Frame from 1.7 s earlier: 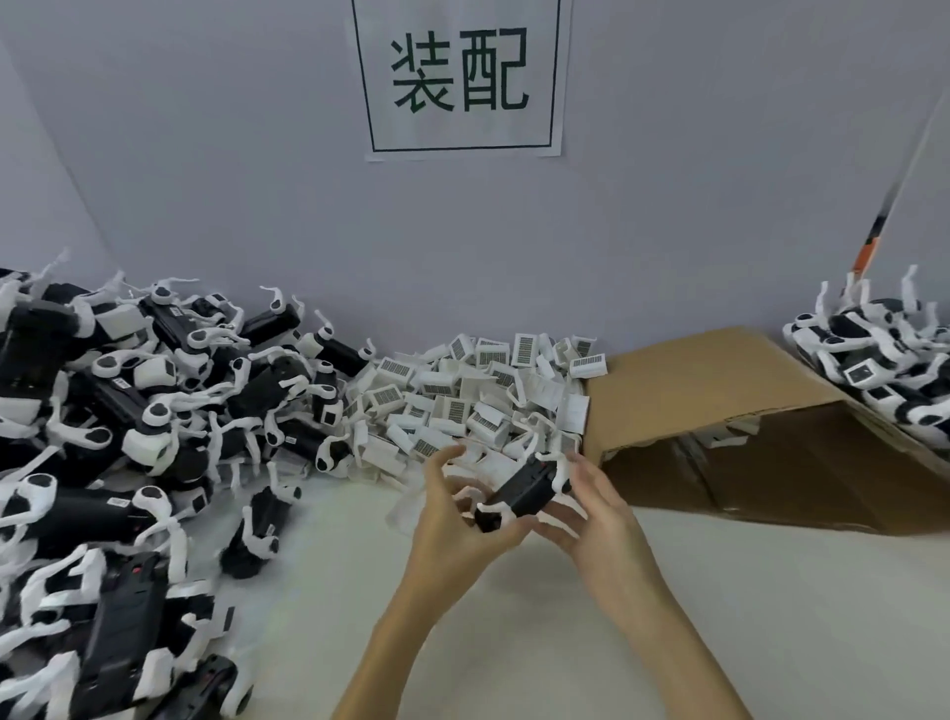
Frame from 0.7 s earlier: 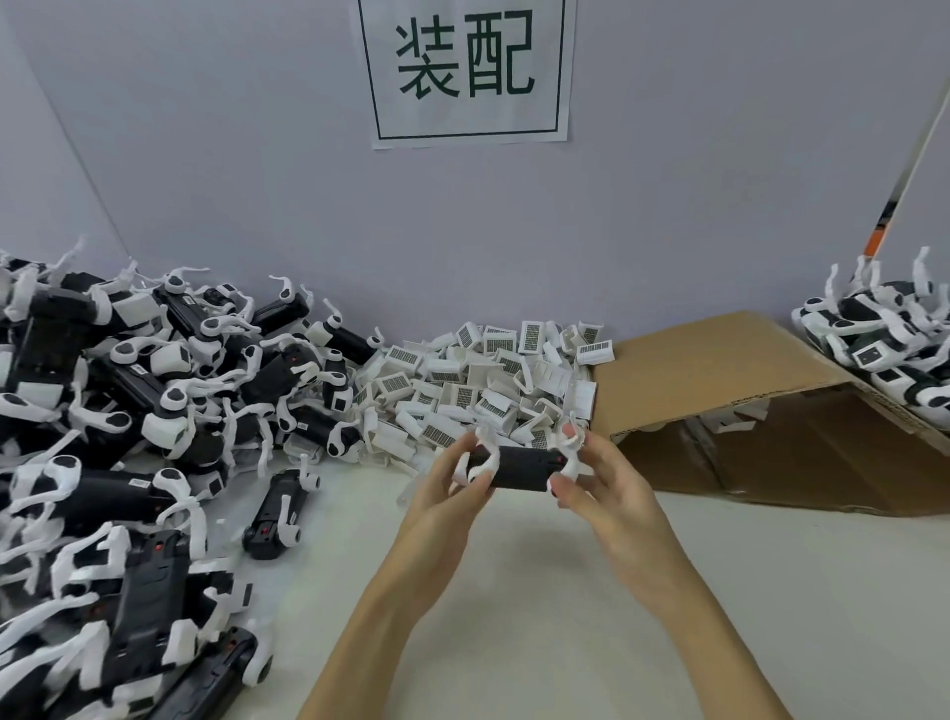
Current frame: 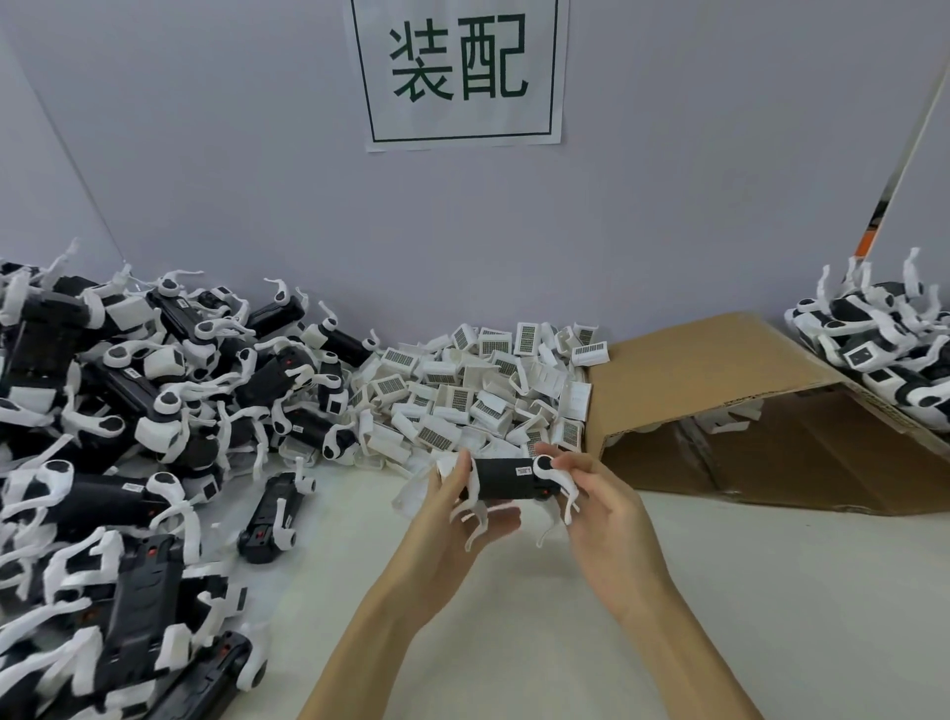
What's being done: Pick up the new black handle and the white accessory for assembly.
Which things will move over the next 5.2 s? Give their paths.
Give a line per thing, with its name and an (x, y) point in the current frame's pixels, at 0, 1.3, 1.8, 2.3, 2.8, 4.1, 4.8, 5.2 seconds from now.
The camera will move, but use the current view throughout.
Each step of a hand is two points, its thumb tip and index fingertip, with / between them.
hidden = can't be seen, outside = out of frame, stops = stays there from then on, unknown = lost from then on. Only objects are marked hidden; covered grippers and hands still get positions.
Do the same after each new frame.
black handle with white legs: (509, 480) (501, 477) (526, 488) (510, 482) (512, 503) (415, 516) (455, 528) (483, 531)
left hand: (474, 454)/(502, 466) (483, 470)/(454, 410) (543, 504)/(524, 444) (486, 467)/(484, 448) (470, 455)/(497, 492) (332, 458)/(389, 497) (376, 455)/(428, 498) (401, 460)/(456, 491)
right hand: (566, 474)/(545, 463) (520, 523)/(518, 465) (521, 511)/(513, 450) (502, 508)/(518, 451) (546, 464)/(528, 513) (479, 481)/(442, 465) (571, 486)/(571, 464) (562, 485)/(541, 466)

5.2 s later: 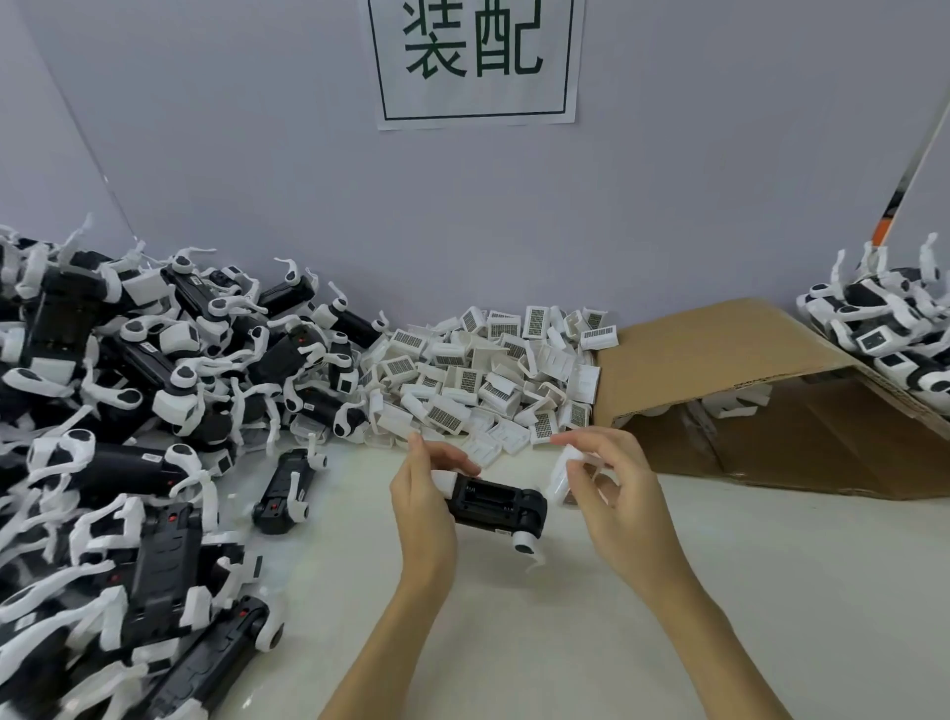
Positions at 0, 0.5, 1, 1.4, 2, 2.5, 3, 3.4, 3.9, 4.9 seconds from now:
black handle with white legs: (493, 505) (506, 514) (493, 501) (512, 490) (534, 496) (537, 479) (532, 469) (558, 475) (529, 477) (541, 471)
white accessory with grid panel: (566, 474) (521, 485) (498, 492) (528, 481) (551, 487) (545, 486) (536, 478) (570, 468) (544, 466) hidden
left hand: (413, 435)/(467, 467) (442, 437)/(484, 457) (432, 429)/(472, 444) (531, 483)/(527, 452) (540, 501)/(538, 482) (532, 488)/(507, 455) (521, 474)/(493, 456) (551, 502)/(528, 435) (514, 459)/(499, 458) (516, 453)/(528, 431)
right hand: (572, 462)/(552, 443) (505, 498)/(509, 455) (481, 541)/(487, 462) (519, 507)/(526, 460) (555, 488)/(533, 456) (536, 502)/(535, 458) (537, 486)/(561, 422) (588, 440)/(585, 431) (523, 499)/(535, 435) (535, 484)/(532, 458)

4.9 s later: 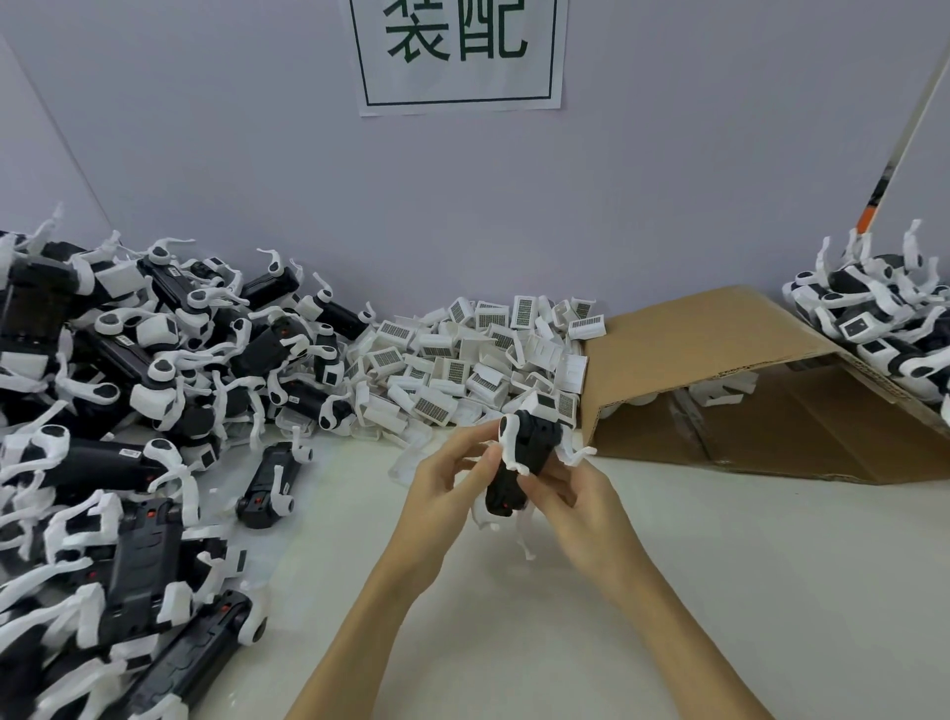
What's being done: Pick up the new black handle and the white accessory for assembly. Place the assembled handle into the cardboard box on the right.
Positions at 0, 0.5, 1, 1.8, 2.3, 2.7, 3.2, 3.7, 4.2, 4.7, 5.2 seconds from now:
black handle with white legs: (520, 460) (518, 463) (514, 466) (597, 336) stops
white accessory with grid panel: hidden hidden (524, 454) (601, 350) stops
black handle with white legs: (270, 484) (270, 484) (270, 484) (270, 484) (302, 449) (493, 447) (528, 455) (527, 461) (528, 469) (544, 461) (525, 450)
left hand: (499, 443)/(512, 421) (472, 421)/(507, 437) (501, 456)/(485, 420) (422, 443)/(433, 443) (305, 499)/(296, 426) (477, 443)/(466, 394) (511, 461)/(478, 414) (500, 439)/(471, 413) (493, 493)/(488, 433) (478, 488)/(507, 434) (486, 446)/(496, 432)
right hand: (520, 474)/(518, 449) (516, 488)/(522, 446) (506, 491)/(517, 448) (529, 418)/(504, 426) (507, 465)/(478, 468) (531, 427)/(521, 436) (551, 445)/(545, 432) (557, 441)/(543, 440) (599, 421)/(544, 442) (588, 427)/(564, 448) (559, 441)/(542, 440)

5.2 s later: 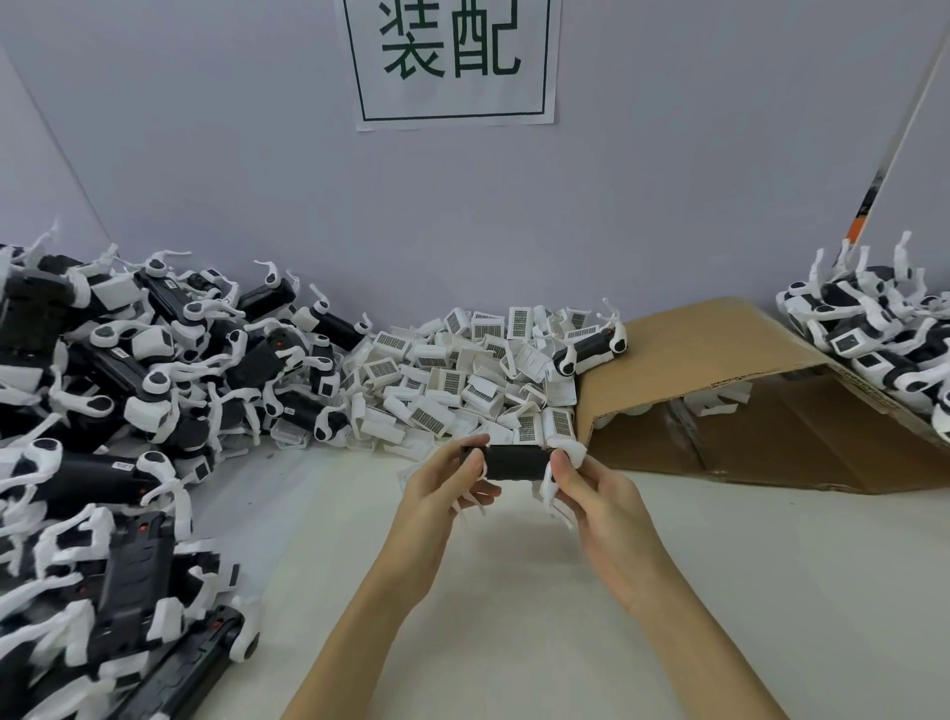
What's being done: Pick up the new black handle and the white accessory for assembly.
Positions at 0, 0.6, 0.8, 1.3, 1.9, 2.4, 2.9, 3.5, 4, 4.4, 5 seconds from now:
black handle with white legs: (518, 463) (518, 461) (502, 449) (541, 477) (547, 481) (523, 474) (522, 478) (492, 491) (432, 492) (375, 477) (391, 481)
left hand: (481, 458)/(491, 443) (492, 472)/(492, 445) (491, 469)/(471, 426) (561, 529)/(538, 430) (534, 478)/(529, 440) (515, 460)/(508, 440) (508, 455)/(500, 454) (470, 444)/(475, 474) (370, 423)/(414, 449) (322, 450)/(354, 453) (338, 457)/(370, 452)
right hand: (554, 452)/(536, 451) (564, 457)/(542, 436) (543, 456)/(541, 436) (535, 455)/(506, 476) (503, 503)/(531, 439) (516, 491)/(508, 456) (510, 495)/(520, 437) (526, 471)/(515, 510) (454, 540)/(474, 457) (476, 493)/(446, 458) (464, 495)/(488, 446)

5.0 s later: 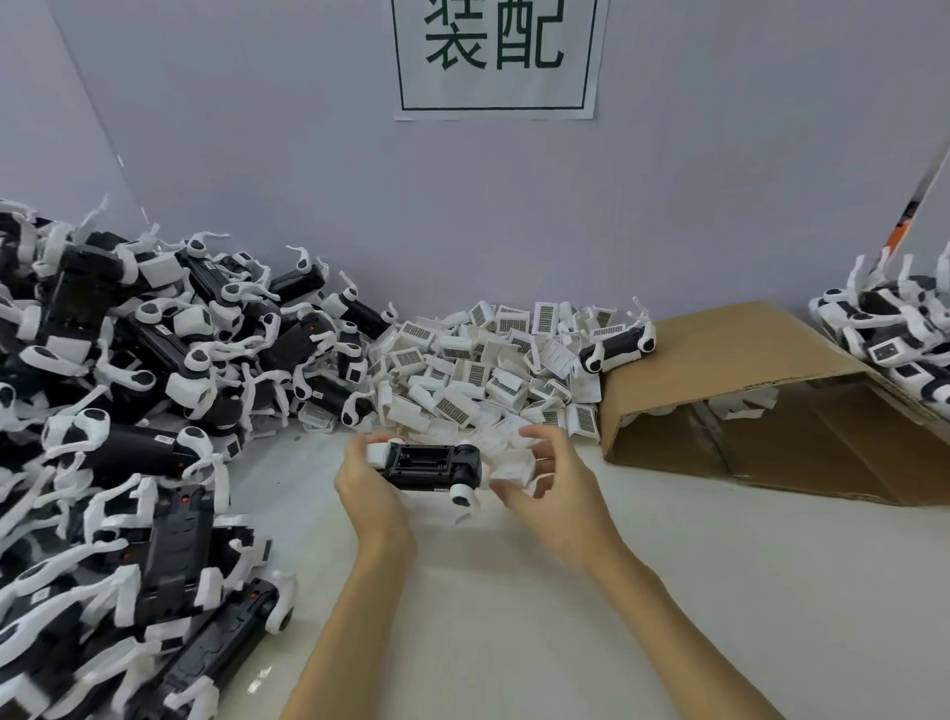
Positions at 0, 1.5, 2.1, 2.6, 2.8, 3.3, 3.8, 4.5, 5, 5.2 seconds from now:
black handle with white legs: (426, 466) (509, 484) (517, 478) (527, 475) (539, 470) (531, 466) (513, 466) (527, 473) (526, 482) (525, 483)
white accessory with grid panel: (512, 465) (515, 473) (528, 466) (537, 473) (544, 470) (540, 473) (526, 465) (541, 461) hidden hidden
left hand: (370, 441)/(402, 437) (464, 420)/(497, 456) (513, 437)/(517, 458) (510, 442)/(516, 427) (512, 442)/(514, 405) (528, 480)/(510, 444) (510, 434)/(505, 454) (482, 414)/(501, 446) (523, 458)/(525, 457) (525, 461)/(516, 467)
right hand: (493, 485)/(517, 437) (515, 502)/(514, 445) (524, 495)/(530, 441) (557, 470)/(539, 447) (565, 474)/(564, 454) (551, 489)/(544, 451) (528, 503)/(535, 441) (523, 495)/(534, 456) (526, 481)/(526, 481) (526, 483)/(527, 481)

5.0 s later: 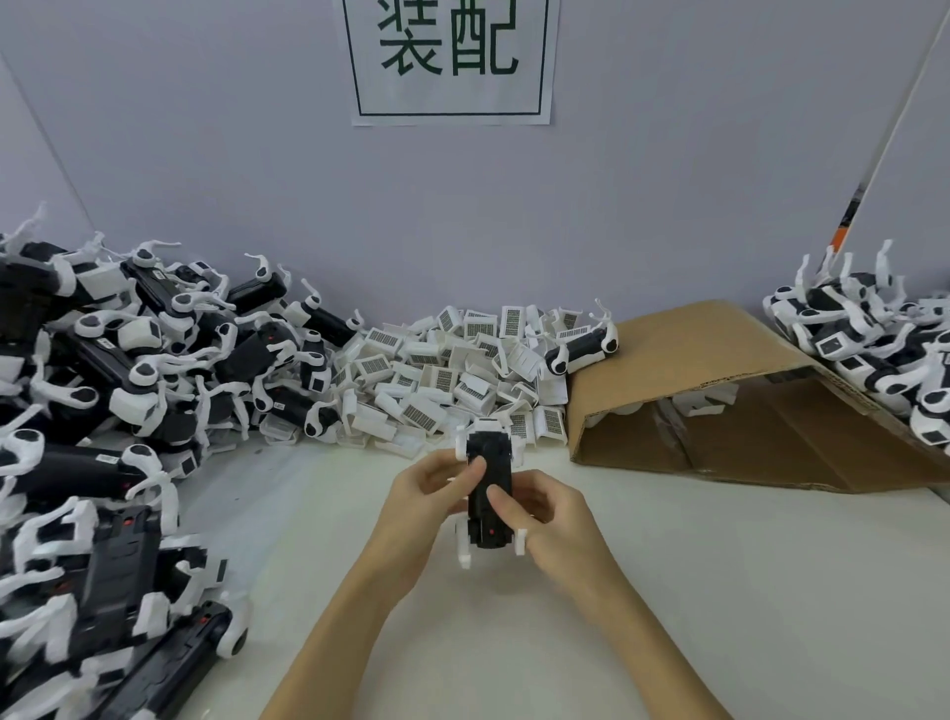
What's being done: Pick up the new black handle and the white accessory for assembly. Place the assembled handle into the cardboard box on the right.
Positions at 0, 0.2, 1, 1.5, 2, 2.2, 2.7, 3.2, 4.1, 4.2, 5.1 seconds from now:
black handle with white legs: (580, 347) (580, 347) (580, 347) (565, 346) (885, 158) hidden hidden hidden hidden hidden hidden
black handle with white legs: (490, 487) (489, 488) (919, 224) hidden hidden hidden hidden hidden hidden hidden hidden
black handle with white legs: (298, 410) (298, 410) (298, 410) (298, 410) (298, 410) (298, 410) (298, 410) (311, 413) (516, 474) stops
left hand: (485, 463)/(488, 461) (487, 466)/(478, 472) (426, 431)/(465, 466) (423, 433)/(463, 475) (423, 438)/(461, 477) (424, 437)/(458, 476) (382, 458)/(365, 435) (301, 409)/(303, 407) (465, 431)/(495, 452) (498, 450)/(489, 451) (496, 473)/(472, 419)
right hand: (489, 486)/(489, 486) (489, 489)/(491, 486) (631, 332)/(632, 314) (554, 357)/(559, 349) (774, 277)/(819, 199) (634, 343)/(633, 332) (527, 486)/(502, 477) (531, 484)/(505, 482) (541, 443)/(524, 452) (540, 441)/(527, 451) (592, 420)/(530, 439)

